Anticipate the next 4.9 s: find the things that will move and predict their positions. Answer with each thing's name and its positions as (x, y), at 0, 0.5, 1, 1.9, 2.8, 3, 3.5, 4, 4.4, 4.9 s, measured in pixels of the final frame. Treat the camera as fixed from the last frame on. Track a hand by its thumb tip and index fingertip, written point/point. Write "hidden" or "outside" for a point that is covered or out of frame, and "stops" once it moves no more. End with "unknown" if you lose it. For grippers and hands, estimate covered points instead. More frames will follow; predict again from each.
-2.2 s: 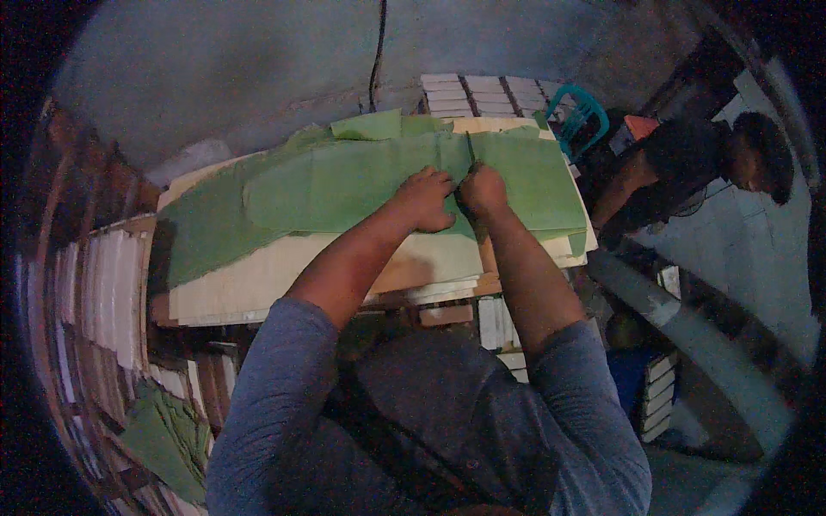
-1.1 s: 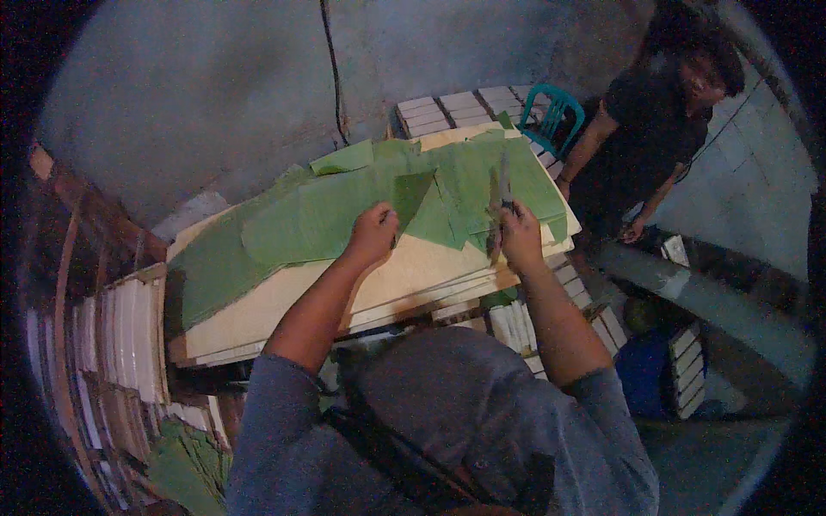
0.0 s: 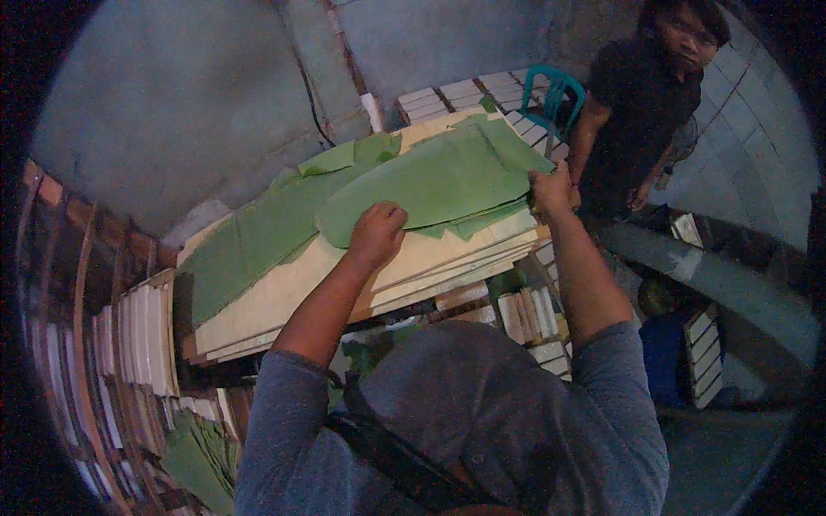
kitchen knife with black and yellow handle: (514, 146) (540, 135) (429, 164) (429, 165) (468, 237) (484, 193) (498, 194) (605, 250) (607, 271) (600, 275)
banana leaf with rounded tip: (432, 183) (420, 187) (389, 192) (389, 192) (389, 192) (378, 192) (346, 113) (474, 167) (481, 164) (467, 167)
stack of cut banana leaf squares: (483, 166) (483, 166) (483, 166) (483, 166) (483, 166) (483, 166) (483, 166) (506, 162) (509, 163) (501, 160)
left hand: (399, 231)/(401, 219) (410, 222)/(407, 212) (415, 213)/(413, 184) (418, 211)/(415, 187) (412, 237)/(411, 215) (406, 233)/(403, 224) (373, 139)/(366, 131) (501, 217)/(499, 191) (506, 216)/(502, 194) (503, 199)/(501, 188)
right hand: (530, 171)/(550, 162) (528, 165)/(539, 152) (432, 185)/(437, 181) (430, 180)/(436, 177) (480, 260)/(481, 242) (482, 220)/(485, 208) (496, 210)/(495, 202) (586, 266)/(587, 263) (589, 290)/(593, 284) (584, 296)/(588, 289)

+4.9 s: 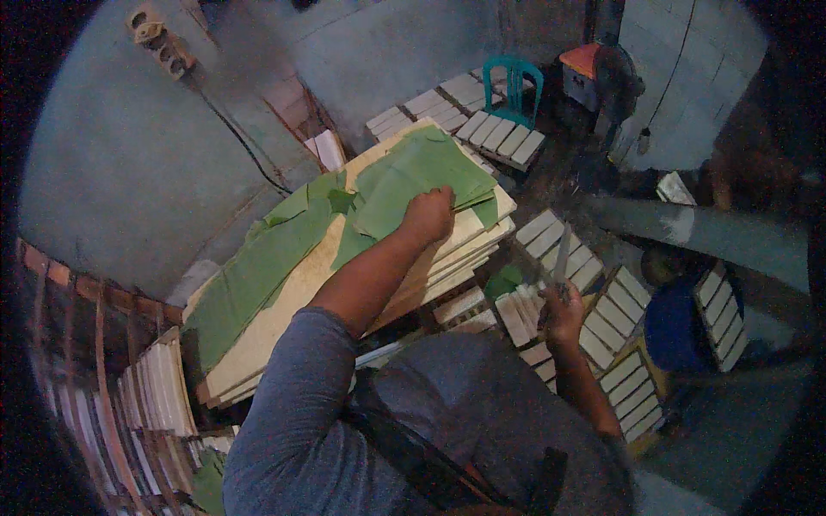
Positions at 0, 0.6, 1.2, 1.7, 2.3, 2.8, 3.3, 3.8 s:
kitchen knife with black and yellow handle: (561, 264) (570, 251) (469, 150) (426, 172) (486, 232) (530, 257) (530, 256) (523, 247)
stack of cut banana leaf squares: (432, 174) (275, 136) (134, 441) (216, 489) (212, 484) (212, 484) (212, 484) hidden
long banana leaf: (258, 273) (258, 273) (258, 273) (258, 273) (269, 277) (266, 279) (258, 280) (264, 234)
left hand: (446, 211)/(444, 200) (261, 164)/(267, 146) (168, 459)/(138, 453) (233, 480)/(219, 482) (304, 270)/(299, 265) (307, 257)/(301, 254) (270, 245)/(271, 245) (327, 198)/(321, 184)
right hand: (546, 290)/(552, 281) (551, 287)/(560, 270) (475, 190)/(472, 184) (443, 221)/(435, 207) (478, 274)/(489, 251) (515, 292)/(524, 276) (516, 291)/(525, 276) (508, 281)/(516, 268)

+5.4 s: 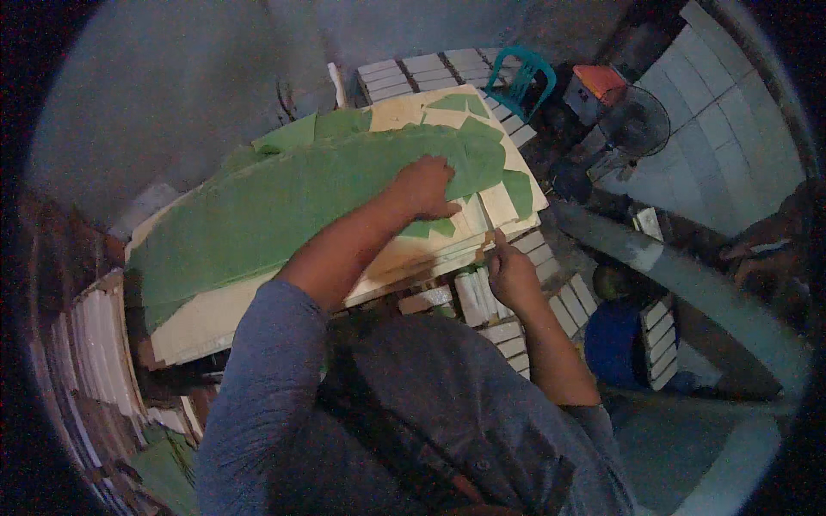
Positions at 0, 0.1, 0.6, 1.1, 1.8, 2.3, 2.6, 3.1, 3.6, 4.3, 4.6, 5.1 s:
kitchen knife with black and yellow handle: (488, 222) (489, 222) (490, 171) (502, 170) (506, 190) (521, 168) (530, 156) (548, 149) (452, 169) (440, 155) (476, 233) (481, 236)
long banana leaf: (316, 204) (312, 202) (265, 197) (151, 213) (208, 214) (325, 188) (343, 191) (350, 190) (327, 201) (327, 201) (327, 201) (308, 204)
left hand: (448, 203)/(442, 179) (447, 202)/(441, 189) (310, 134)/(318, 131) (64, 267)/(61, 258) (98, 184)/(100, 176) (466, 213)/(470, 201) (378, 226)/(399, 196) (390, 231)/(406, 199) (419, 217)/(422, 185) (421, 214)/(421, 184) (425, 217)/(422, 186) (426, 214)/(419, 205)
right hand: (495, 257)/(498, 228) (500, 253)/(500, 228) (489, 188)/(485, 180) (500, 195)/(500, 179) (503, 216)/(513, 189) (476, 186)/(472, 182) (504, 174)/(508, 171) (528, 160)/(536, 157) (459, 194)/(463, 171) (445, 185)/(447, 175) (481, 266)/(483, 241) (496, 261)/(498, 236)

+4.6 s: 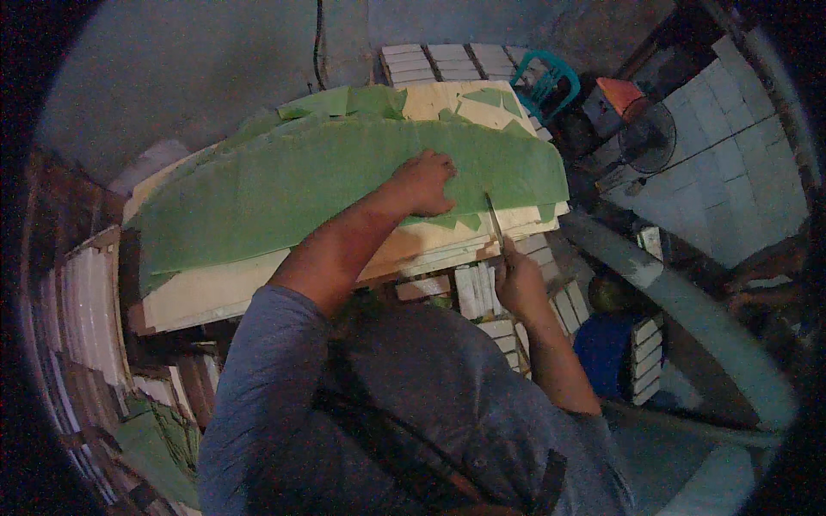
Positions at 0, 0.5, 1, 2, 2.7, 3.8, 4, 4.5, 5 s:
kitchen knife with black and yellow handle: (497, 228) (502, 232) (494, 160) (587, 141) (581, 149) (483, 242) (480, 241) (511, 174) (511, 167)
long banana leaf: (336, 181) (325, 178) (300, 131) (418, 126) (384, 167) (348, 183) (348, 183) (306, 178) (233, 151)
left hand: (447, 205)/(447, 174) (451, 203)/(444, 193) (301, 105)/(299, 105) (373, 192)/(397, 149) (387, 234)/(394, 191) (422, 215)/(420, 172) (426, 225)/(422, 186) (369, 161)/(367, 160) (179, 135)/(178, 130)
right hand: (498, 261)/(502, 237) (514, 258)/(518, 233) (488, 173)/(492, 172) (562, 142)/(559, 146) (549, 167)/(560, 155) (492, 286)/(496, 253) (494, 283)/(494, 257) (508, 212)/(511, 197) (507, 187)/(514, 177)

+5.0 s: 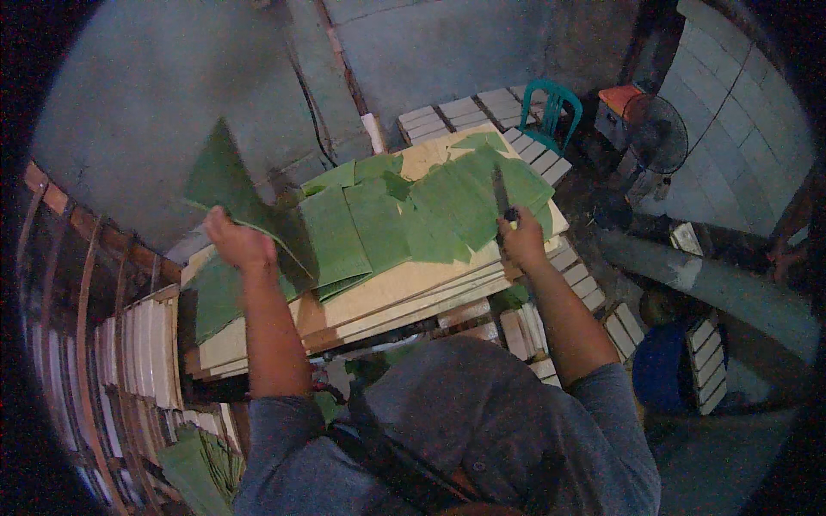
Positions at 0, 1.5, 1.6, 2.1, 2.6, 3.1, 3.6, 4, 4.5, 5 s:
kitchen knife with black and yellow handle: (503, 200) (367, 157) (360, 187) (367, 214) (430, 205) (427, 208) (436, 211) (544, 170) (575, 177) (497, 187)
long banana leaf: (265, 226) (287, 261) (287, 261) (287, 261) (287, 261) (325, 242) (337, 208) (393, 213) (433, 222) (420, 215)
bunch of cut banana leaf pieces: (490, 193) (263, 253) (183, 326) (195, 493) (203, 474) (198, 467) stops
left hand: (219, 215)/(217, 211) (259, 259)/(268, 231) (205, 317)/(202, 291) (204, 504)/(197, 494) (189, 483)/(189, 486) (295, 301)/(294, 281) (251, 257)/(253, 241) (320, 293)/(329, 271) (378, 288)/(388, 268) (457, 243)/(454, 212)
right hand: (503, 219)/(509, 208) (371, 215)/(376, 192) (357, 226)/(361, 207) (360, 234)/(363, 219) (432, 236)/(437, 227) (424, 241)/(427, 233) (428, 234)/(428, 219) (523, 196)/(521, 181) (566, 199)/(577, 189) (487, 206)/(488, 206)

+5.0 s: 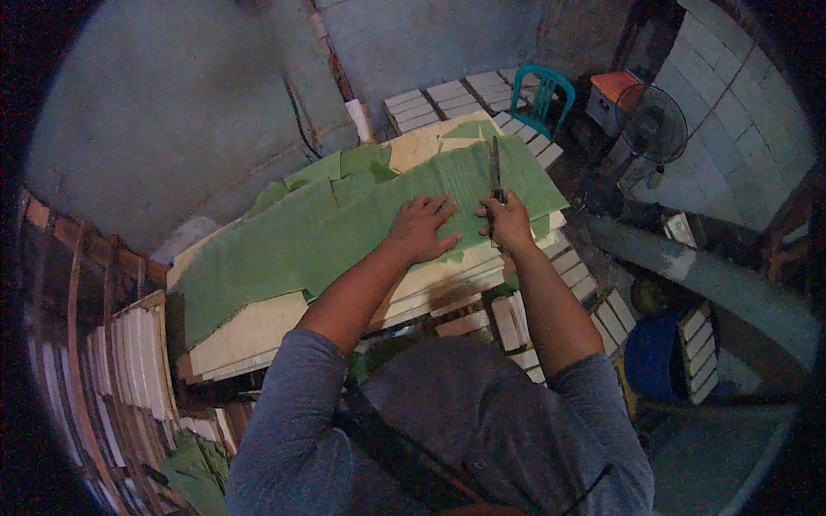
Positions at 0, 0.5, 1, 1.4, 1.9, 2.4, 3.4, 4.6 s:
kitchen knife with black and yellow handle: (497, 181) (459, 184) (449, 182) (455, 192) (492, 263) (562, 266) (483, 211) (507, 207)
long banana leaf: (426, 206) (426, 206) (426, 206) (426, 206) (426, 206) (402, 223) (385, 200) (409, 249)
left hand: (454, 238)/(452, 205) (449, 231)/(442, 193) (441, 225)/(432, 193) (441, 222)/(430, 193) (441, 220)/(431, 193) (484, 243)/(485, 230) (380, 235)/(384, 219) (226, 217)/(218, 209)
right hand: (487, 200)/(487, 200) (466, 210)/(467, 190) (456, 208)/(460, 198) (463, 226)/(467, 210) (506, 303)/(504, 278) (557, 295)/(565, 276) (475, 218)/(478, 224) (488, 223)/(494, 219)

